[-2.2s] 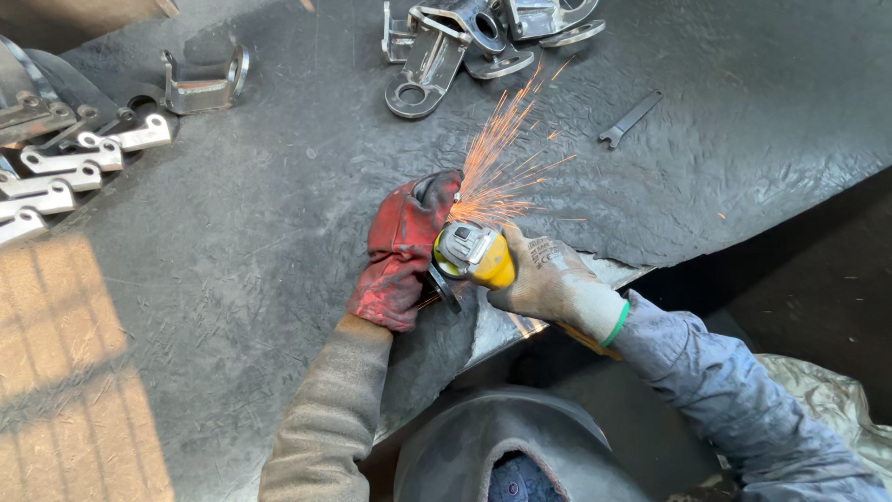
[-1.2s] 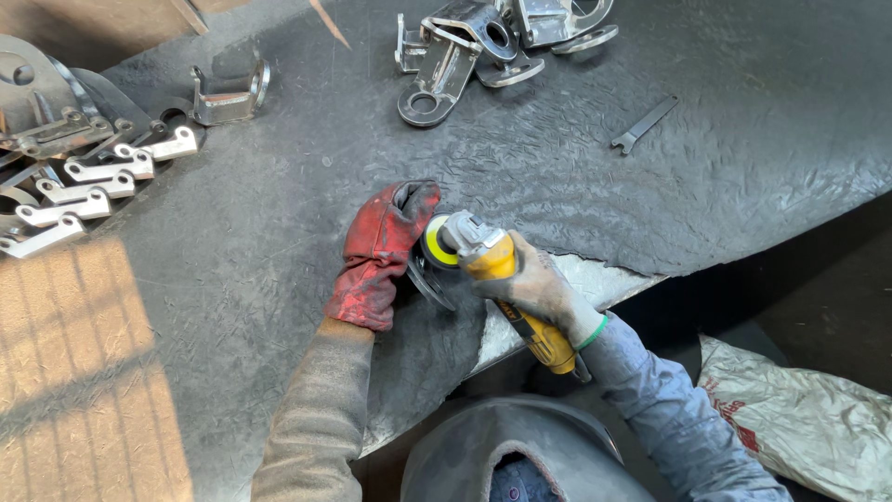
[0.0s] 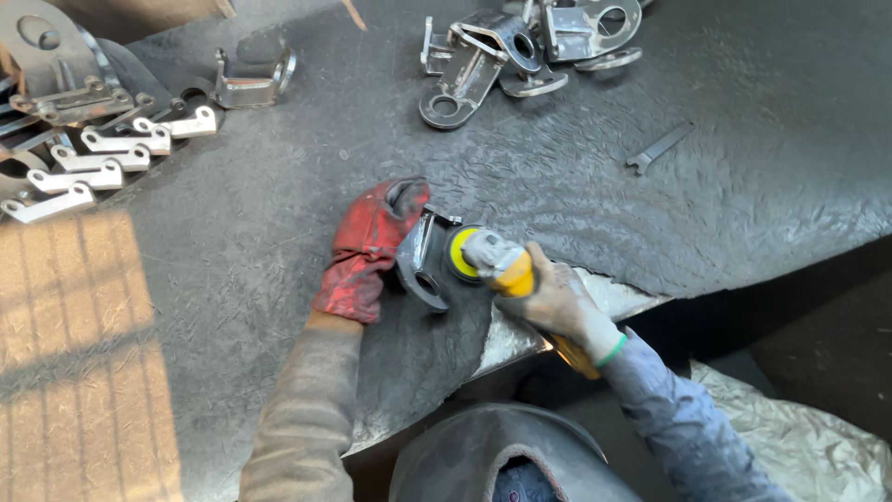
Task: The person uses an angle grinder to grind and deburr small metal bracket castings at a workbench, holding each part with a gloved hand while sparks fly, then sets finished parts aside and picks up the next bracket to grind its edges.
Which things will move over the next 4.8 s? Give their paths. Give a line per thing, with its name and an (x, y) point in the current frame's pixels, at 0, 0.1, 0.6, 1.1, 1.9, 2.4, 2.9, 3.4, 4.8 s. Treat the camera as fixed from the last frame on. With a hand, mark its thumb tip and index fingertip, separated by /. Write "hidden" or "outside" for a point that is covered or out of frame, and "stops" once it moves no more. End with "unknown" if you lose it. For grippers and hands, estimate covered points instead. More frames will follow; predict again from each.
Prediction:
yellow angle grinder: (521, 287) (535, 288) (600, 273) (536, 292) (467, 296) (489, 310) (488, 299) (480, 290) (538, 315)
steel bracket with round hole: (424, 259) (411, 256) (391, 256) (386, 267) (384, 271) (402, 264) stops
left hand: (423, 193)/(418, 180) (391, 201)/(371, 170) (401, 340)/(399, 293) (371, 289)/(392, 250) (375, 282)/(381, 245) (380, 279)/(397, 254) (375, 279)/(388, 244) (373, 277)/(389, 250) (399, 307)/(402, 248)
right hand: (501, 303)/(523, 252) (512, 301)/(524, 257) (573, 286)/(585, 241) (514, 314)/(514, 263) (456, 321)/(442, 245) (475, 338)/(463, 284) (472, 324)/(464, 279) (466, 313)/(459, 260) (518, 339)/(514, 293)

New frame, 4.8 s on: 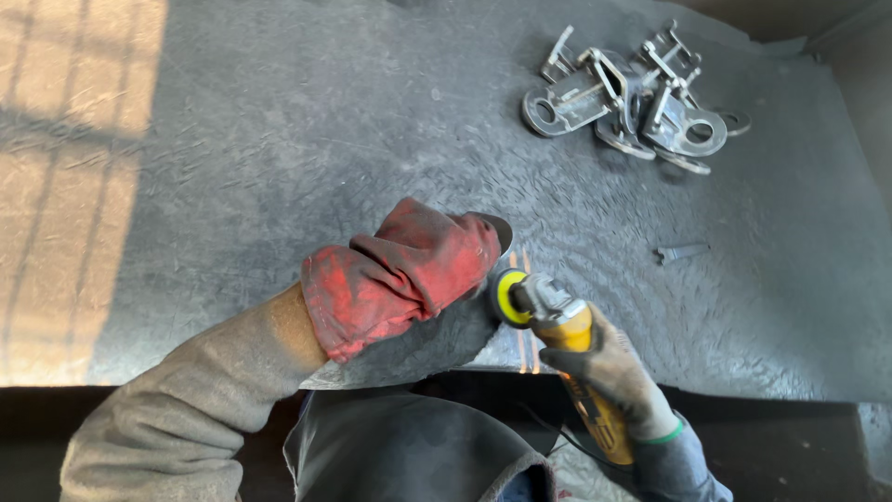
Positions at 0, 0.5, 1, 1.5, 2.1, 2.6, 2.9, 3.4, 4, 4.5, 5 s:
yellow angle grinder: (569, 342) (606, 317) (493, 233) (513, 251) (530, 290) (547, 341) (561, 333) (549, 321) (544, 307) (524, 307) (551, 295)
steel bracket with round hole: (482, 237) (505, 236) (504, 230) (513, 226) (522, 227) (520, 225) (517, 224) (523, 224) (519, 223) (522, 223) (525, 241)
left hand: (457, 272)/(494, 220) (536, 258)/(533, 197) (531, 262)/(532, 198) (539, 254)/(543, 193) (548, 253)/(543, 202) (555, 238)/(515, 219) (559, 238)/(521, 213) (562, 236)/(530, 208) (554, 240)/(522, 222) (565, 240)/(536, 216) (562, 246)/(536, 232)
right hand: (544, 355)/(549, 311) (579, 320)/(605, 285) (472, 236)/(511, 189) (507, 262)/(543, 203) (521, 311)/(543, 268) (524, 357)/(537, 308) (540, 341)/(563, 307) (524, 326)/(551, 275) (524, 314)/(560, 286) (504, 312)/(547, 278) (529, 295)/(559, 274)

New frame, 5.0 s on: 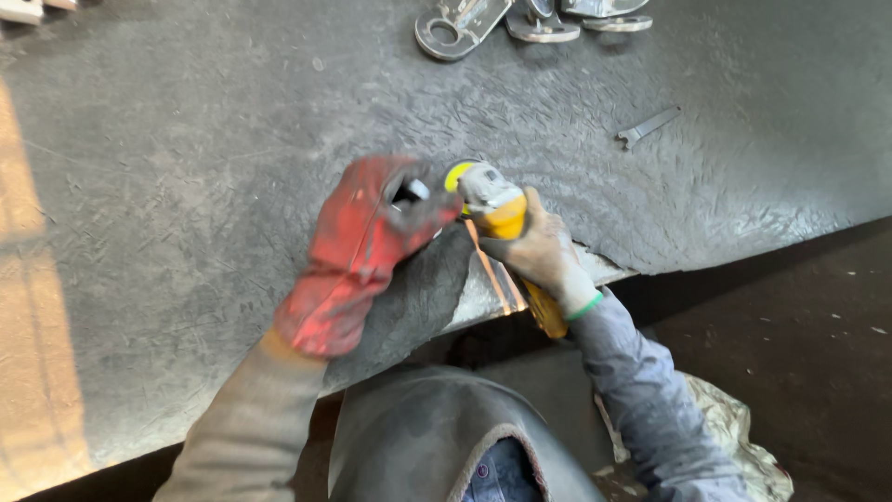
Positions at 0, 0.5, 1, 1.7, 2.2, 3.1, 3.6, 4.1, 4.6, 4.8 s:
yellow angle grinder: (506, 230) (573, 246) (578, 244) (510, 211) (407, 228) (427, 184) (460, 181) (488, 178) (512, 254) (516, 262)
steel bracket with round hole: (415, 198) (392, 253) (409, 226) (392, 224) (377, 236) (384, 218) (394, 211) (404, 206) stops
left hand: (447, 191)/(431, 182) (399, 327)/(400, 266) (412, 180)/(367, 121) (387, 299)/(319, 217) (400, 310)/(302, 234) (422, 274)/(334, 187) (428, 277)/(345, 189) (429, 276)/(345, 190) (427, 275)/(347, 188) (414, 270)/(350, 194)
right hand: (482, 239)/(508, 205) (579, 227)/(551, 225) (589, 228)/(555, 224) (487, 223)/(494, 175) (390, 249)/(398, 193) (414, 204)/(428, 139) (432, 201)/(455, 154) (462, 191)/(482, 141) (493, 269)/(492, 226) (493, 280)/(490, 236)

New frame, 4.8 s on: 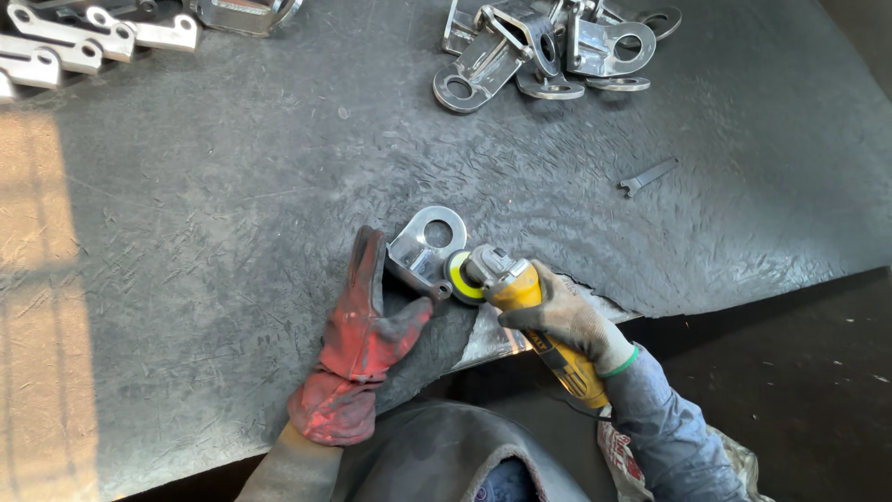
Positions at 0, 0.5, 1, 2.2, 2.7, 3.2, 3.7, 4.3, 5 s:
yellow angle grinder: (525, 304) (522, 259) (503, 287) (504, 283) (484, 247) (475, 244) (497, 246) (490, 265) (510, 257)
right hand: (504, 321)/(501, 278) (497, 270)/(522, 235) (486, 302)/(516, 248) (489, 300)/(510, 262) (463, 257)/(498, 202) (454, 259)/(476, 211) (471, 252)/(501, 220) (470, 275)/(494, 236) (488, 265)/(519, 233)

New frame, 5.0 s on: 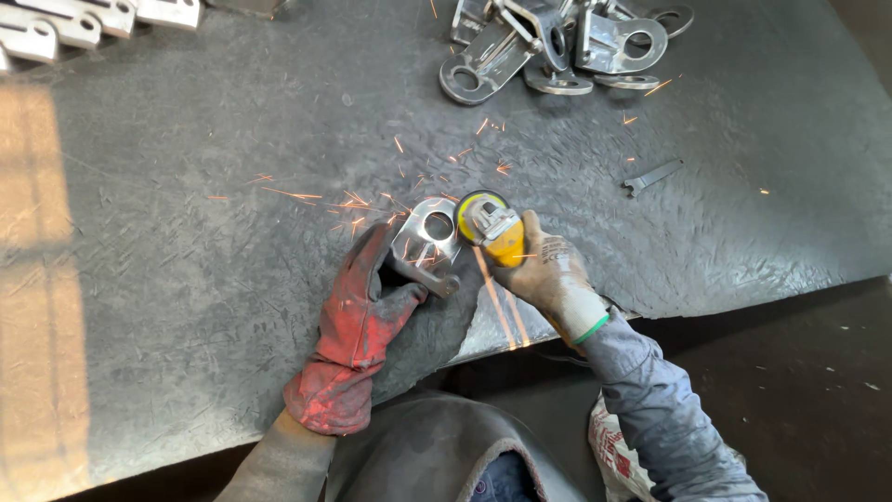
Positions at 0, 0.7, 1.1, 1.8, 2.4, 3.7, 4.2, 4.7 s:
yellow angle grinder: (511, 252) (542, 273) (499, 282) (507, 279) (501, 287) (550, 324) (535, 284) (540, 288)
steel bracket with round hole: (426, 244) (425, 216) (419, 219) (420, 222) (420, 221) (415, 256) (405, 256) (403, 255)
left hand: (422, 298)/(379, 229) (464, 273)/(423, 223) (416, 211)/(381, 151) (412, 214)/(383, 158) (412, 207)/(381, 161) (390, 250)/(362, 210) (388, 256)/(368, 225) (387, 258)/(368, 226)
right hand: (489, 260)/(521, 229) (519, 289)/(548, 246) (483, 303)/(508, 261) (488, 296)/(515, 254) (481, 305)/(507, 260) (530, 345)/(526, 295) (512, 303)/(509, 263) (520, 307)/(511, 260)

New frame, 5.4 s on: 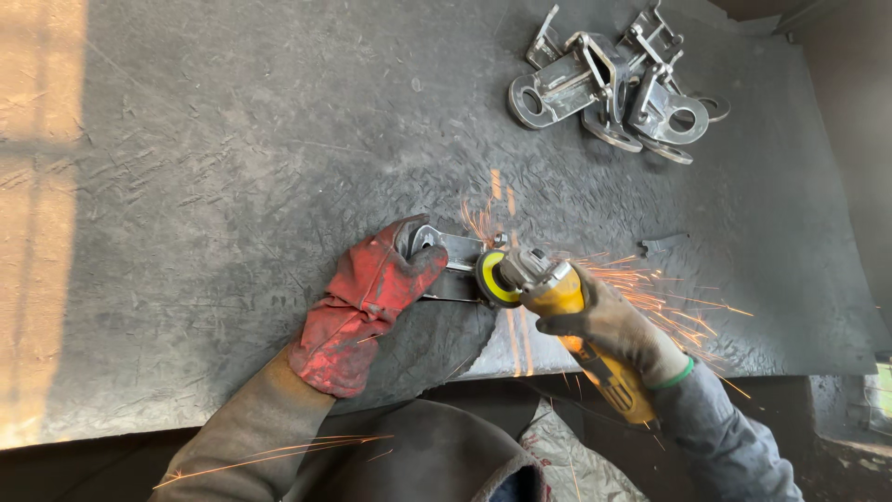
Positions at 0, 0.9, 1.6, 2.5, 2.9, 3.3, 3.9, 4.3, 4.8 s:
yellow angle grinder: (564, 312) outside outside outside outside outside outside (453, 491) (453, 482)
steel bracket with round hole: (449, 265) (472, 305) (432, 386) (433, 377) (433, 363) (437, 363) (427, 351) (427, 344) (423, 336)
left hand: (438, 266)/(424, 227) (456, 315)/(445, 268) (408, 391)/(403, 362) (409, 385)/(402, 356) (411, 369)/(383, 356) (406, 369)/(382, 353) (404, 333)/(388, 305) (414, 319)/(403, 282) (412, 308)/(409, 263)
right hand: (541, 329)/(536, 273) outside/(577, 498) outside outside/(465, 486) outside/(469, 486) outside/(470, 486) outside/(468, 478) (427, 488)/(469, 462) (425, 479)/(469, 455)

